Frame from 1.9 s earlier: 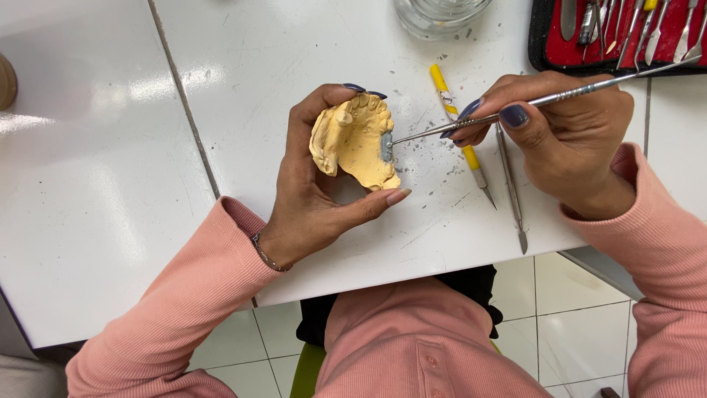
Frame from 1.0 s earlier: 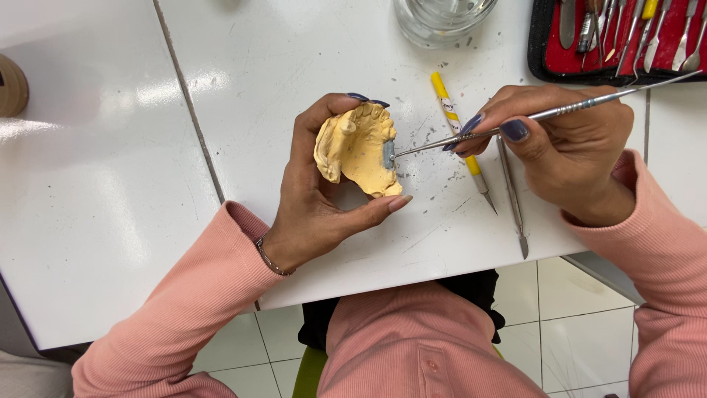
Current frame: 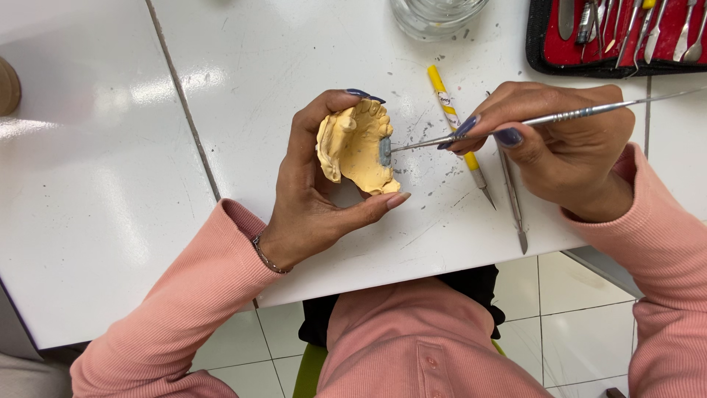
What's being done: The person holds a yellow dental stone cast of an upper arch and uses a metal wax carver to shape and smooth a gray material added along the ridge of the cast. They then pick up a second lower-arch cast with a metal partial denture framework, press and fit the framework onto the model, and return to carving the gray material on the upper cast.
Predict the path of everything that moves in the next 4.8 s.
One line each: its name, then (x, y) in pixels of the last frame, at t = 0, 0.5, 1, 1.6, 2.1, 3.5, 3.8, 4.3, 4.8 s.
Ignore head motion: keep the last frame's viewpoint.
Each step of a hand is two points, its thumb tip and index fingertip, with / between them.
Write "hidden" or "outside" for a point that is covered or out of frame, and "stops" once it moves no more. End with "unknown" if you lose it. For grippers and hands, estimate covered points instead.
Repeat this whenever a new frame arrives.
yellow upper-arch dental cast: (357, 144) (357, 143) (347, 129) (350, 134) (352, 136) (376, 155) (366, 147) stops
metal wax carver with ridged grip: (547, 119) (546, 116) (550, 110) (552, 100) (549, 100) (548, 74) (516, 80) (499, 99) (515, 99)
left hand: (396, 203)/(352, 111) (398, 198)/(351, 106) (379, 183)/(332, 75) (381, 190)/(342, 78) (387, 196)/(350, 94) (403, 196)/(371, 123) (394, 189)/(356, 111) (390, 204)/(342, 133) (382, 361)/(401, 366)
right hand: (501, 131)/(478, 120) (501, 130)/(479, 118) (526, 120)/(495, 113) (523, 113)/(491, 106) (524, 111)/(494, 104) (516, 83)/(494, 78) (478, 86)/(466, 74) (459, 103)/(447, 91) (480, 102)/(465, 93)

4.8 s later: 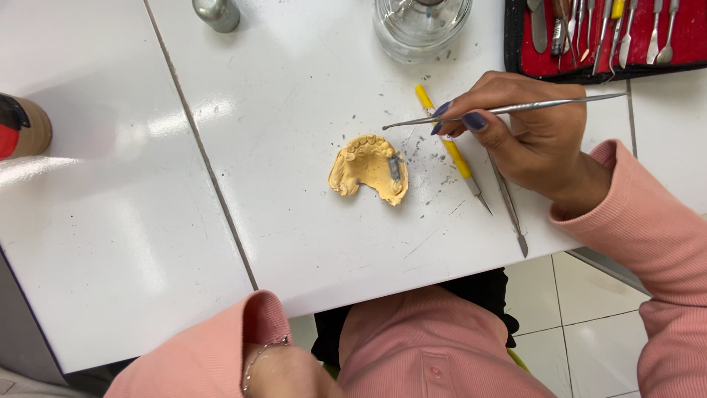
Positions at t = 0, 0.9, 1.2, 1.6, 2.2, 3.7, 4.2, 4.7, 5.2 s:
yellow upper-arch dental cast: (369, 167) (369, 167) (369, 167) (370, 169) (342, 159) (333, 150) (334, 151) (336, 152) (357, 163)
metal wax carver with ridged grip: (505, 109) (548, 42) (525, 37) (562, 53) (507, 75) (491, 77) (491, 76) (501, 60) (660, 7)
yellow-handled craft knife: (453, 149) (453, 149) (479, 131) (481, 130) (481, 130) (464, 138) (463, 136) (468, 133) (468, 133)
left hand: (395, 374)/(413, 378) (457, 271)/(469, 211) (481, 240)/(498, 166) (400, 206)/(349, 120) (382, 190)/(334, 121) (382, 179)/(322, 114) (383, 179)/(326, 113) (388, 193)/(331, 116) (400, 213)/(346, 125)
right hand: (471, 115)/(457, 107) (531, 56)/(520, 23) (527, 59)/(512, 26) (546, 58)/(519, 63) (484, 79)/(483, 101) (476, 80)/(476, 102) (483, 77)/(474, 96) (520, 49)/(490, 67) (573, 10)/(544, 3)

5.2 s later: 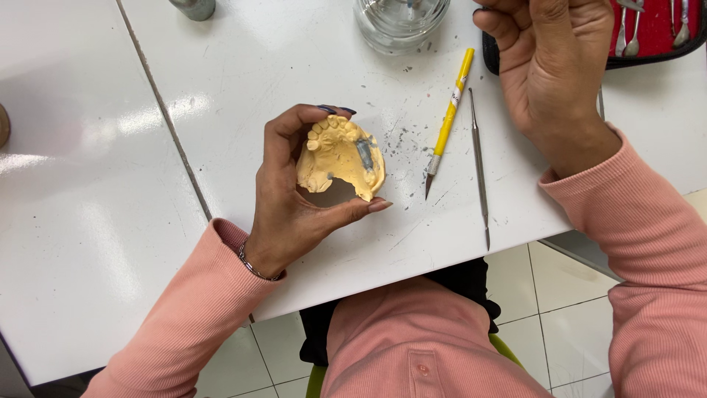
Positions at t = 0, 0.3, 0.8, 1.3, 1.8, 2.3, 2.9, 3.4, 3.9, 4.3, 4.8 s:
yellow upper-arch dental cast: (340, 156) (340, 147) (336, 140) (341, 141) (342, 141) (343, 141) (347, 146) (355, 157) (349, 157) (347, 149) (340, 147)
metal wax carver with ridged grip: (624, 3) (636, 4) (481, 86) (482, 84) (485, 87) (492, 86) (492, 81) (509, 94) (504, 97) (503, 80) (493, 103)
left hand: (384, 207)/(328, 119) (383, 193)/(329, 112) (380, 182)/(324, 106) (385, 183)/(328, 104) (386, 183)/(330, 104) (388, 184)/(330, 105) (390, 189)/(338, 112) (395, 200)/(349, 116) (392, 199)/(343, 114) (383, 197)/(334, 113) (367, 200)/(325, 111)
right hand: (545, 5)/outside (554, 5)/(531, 9) (485, 87)/(459, 96) (477, 94)/(455, 99) (479, 96)/(460, 101) (484, 97)/(464, 103) (487, 88)/(466, 96) (483, 112)/(466, 106) (478, 112)/(460, 103) (493, 92)/(468, 93) (478, 115)/(461, 106)

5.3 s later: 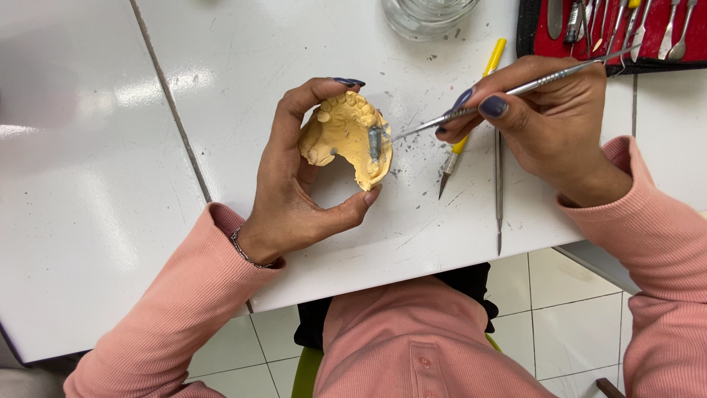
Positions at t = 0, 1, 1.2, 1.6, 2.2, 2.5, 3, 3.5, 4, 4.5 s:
yellow upper-arch dental cast: (347, 136) (370, 159) (369, 157) (369, 159) (370, 161) (371, 161) (367, 153) (363, 145) (342, 132) (363, 150)
metal wax carver with ridged grip: (514, 92) (552, 86) (558, 99) (551, 104) (546, 122) (546, 126) (549, 108) (586, 63) (596, 13) (620, 10)
left hand: (373, 194)/(337, 98) (401, 207)/(362, 120) (400, 208)/(366, 117) (402, 210)/(367, 119) (404, 208)/(372, 121) (403, 208)/(372, 124) (400, 201)/(365, 116) (384, 200)/(358, 110) (325, 176)/(348, 121) (384, 205)/(348, 97)
right hand: (491, 106)/(474, 106) (541, 97)/(518, 93) (556, 107)/(530, 95) (525, 121)/(508, 107) (503, 133)/(497, 120) (495, 142)/(492, 129) (507, 128)/(497, 119) (563, 75)/(544, 64) (573, 36)/(550, 18) (588, 32)/(541, 32)

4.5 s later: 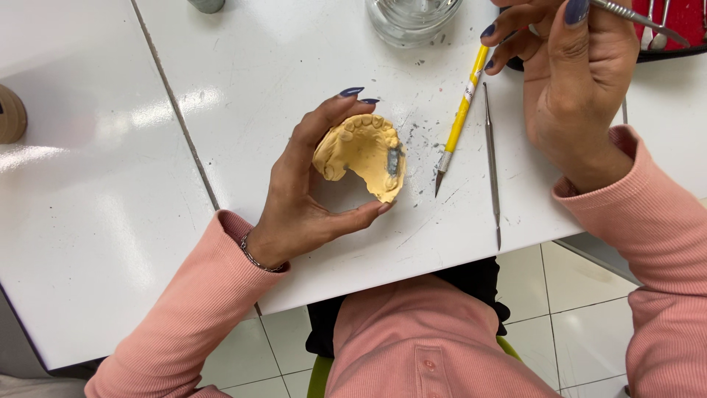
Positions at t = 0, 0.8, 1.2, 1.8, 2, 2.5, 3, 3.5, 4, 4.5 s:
yellow upper-arch dental cast: (362, 154) (356, 144) (356, 146) (358, 150) (358, 151) (359, 142) (357, 141) (359, 143) (375, 161) (370, 159)
metal wax carver with ridged grip: (605, 6) (535, 110) (532, 114) (530, 117) (531, 114) (534, 82) (523, 89) (521, 91) (521, 85) (445, 106)
left hand: (386, 207)/(345, 104) (390, 199)/(349, 108) (392, 202)/(351, 110) (394, 204)/(356, 114) (393, 203)/(356, 115) (384, 204)/(349, 103) (381, 204)/(347, 103) (383, 204)/(350, 102) (389, 203)/(378, 122) (387, 210)/(363, 120)
right hand: (575, 29)/(530, 32) (526, 119)/(497, 106) (510, 129)/(492, 112) (508, 132)/(493, 116) (509, 129)/(492, 112) (538, 97)/(507, 90) (521, 104)/(491, 96) (522, 102)/(493, 94) (513, 100)/(500, 113) (428, 113)/(451, 121)

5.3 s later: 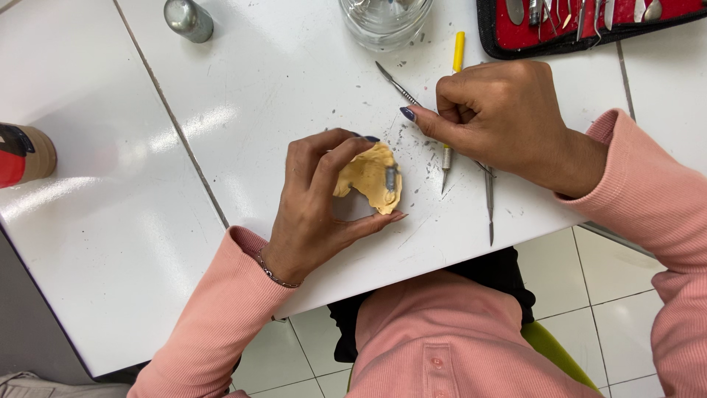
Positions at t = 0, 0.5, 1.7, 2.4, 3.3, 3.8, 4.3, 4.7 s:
metal wax carver with ridged grip: (434, 119) (417, 117) stops
left hand: (401, 220)/(366, 141) (392, 209)/(371, 138) (392, 203)/(359, 157) (393, 199)/(371, 125) unknown
right hand: (416, 118)/(455, 119) (421, 121)/(453, 128) (421, 215)/(443, 174) (419, 196)/(450, 172) (409, 191)/(429, 175) (404, 196)/(424, 174) (444, 181)/(451, 149) (426, 111)/(408, 94)

